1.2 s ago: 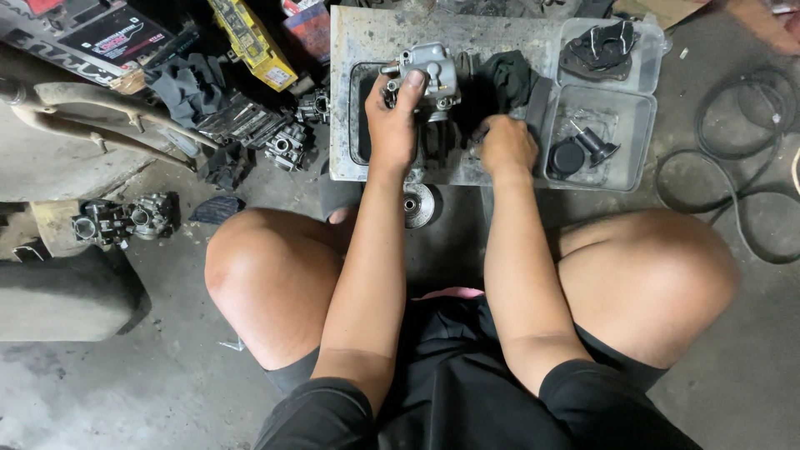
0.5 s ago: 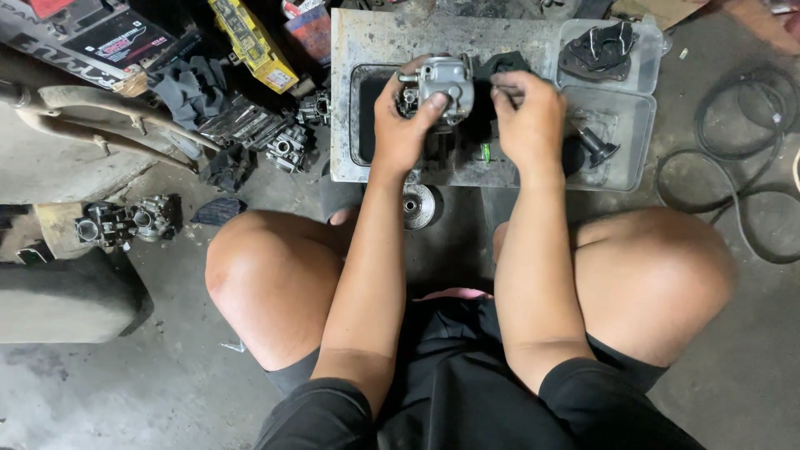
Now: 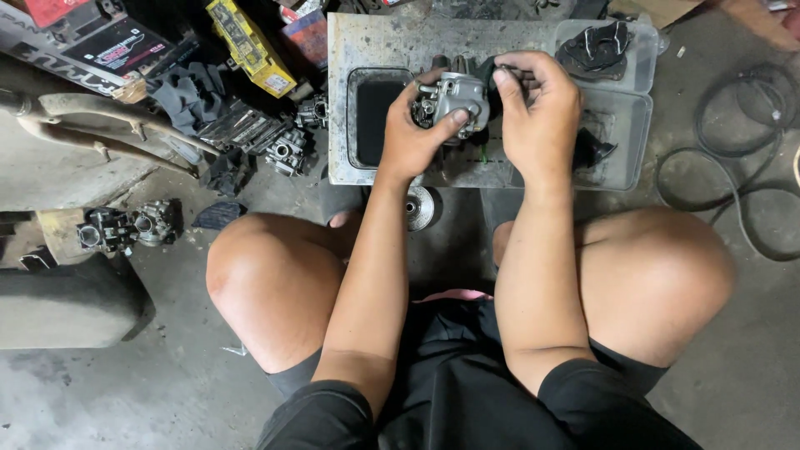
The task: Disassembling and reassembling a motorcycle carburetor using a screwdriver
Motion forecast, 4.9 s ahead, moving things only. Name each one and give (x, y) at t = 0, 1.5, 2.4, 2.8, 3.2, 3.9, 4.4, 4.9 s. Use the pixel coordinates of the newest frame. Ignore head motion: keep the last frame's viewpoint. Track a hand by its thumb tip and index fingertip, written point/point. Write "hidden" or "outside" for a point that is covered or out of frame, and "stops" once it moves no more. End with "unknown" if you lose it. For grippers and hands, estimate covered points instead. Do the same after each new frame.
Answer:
silver metal carburetor: (455, 101) (458, 115) (461, 117) (460, 111) (427, 87) stops
red and black screwdriver: (440, 64) (440, 64) (440, 64) (440, 64) hidden hidden hidden (459, 51)
small metal screw: (501, 67) (471, 102) (476, 109) hidden hidden hidden hidden hidden
left hand: (460, 120)/(444, 75) (478, 137)/(455, 87) (483, 146)/(461, 93) (466, 125)/(452, 88) (414, 96)/(410, 71) (409, 94)/(408, 75) (414, 95)/(409, 66) (406, 93)/(416, 85)
right hand: (501, 80)/(500, 62) (483, 115)/(474, 96) (486, 118)/(486, 93) (506, 89)/(511, 69) (508, 93)/(516, 62) (476, 126)/(473, 110) (448, 139)/(450, 127) (478, 126)/(479, 100)

